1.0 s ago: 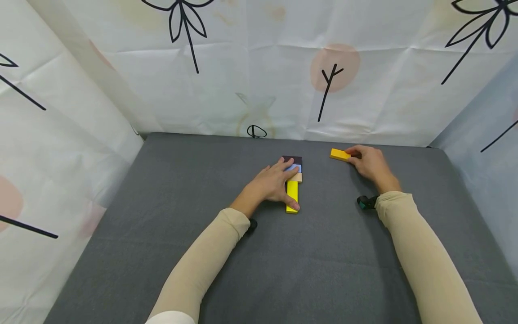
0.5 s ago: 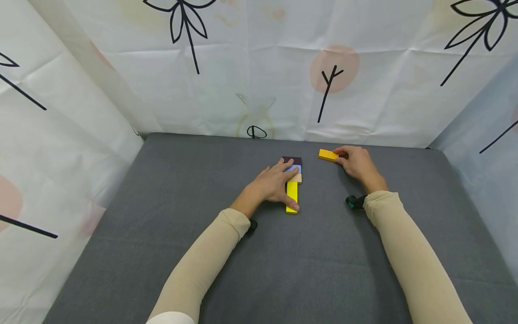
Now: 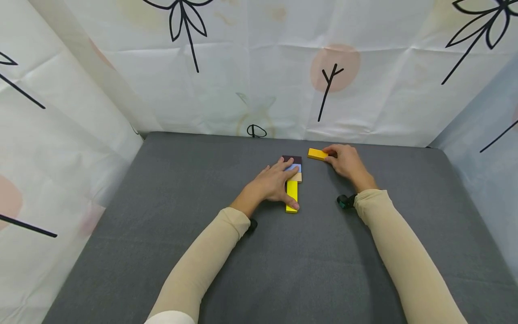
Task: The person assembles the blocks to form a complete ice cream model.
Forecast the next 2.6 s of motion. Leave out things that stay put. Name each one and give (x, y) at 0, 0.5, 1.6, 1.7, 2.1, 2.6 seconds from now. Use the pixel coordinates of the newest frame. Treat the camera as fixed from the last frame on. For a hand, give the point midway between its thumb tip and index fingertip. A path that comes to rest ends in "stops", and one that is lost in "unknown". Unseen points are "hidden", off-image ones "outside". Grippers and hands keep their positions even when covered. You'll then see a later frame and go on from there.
short orange-yellow block: (318, 155) (310, 155) (297, 152) (296, 152) stops
right hand: (324, 154) (316, 153) (302, 152) (301, 151) stops

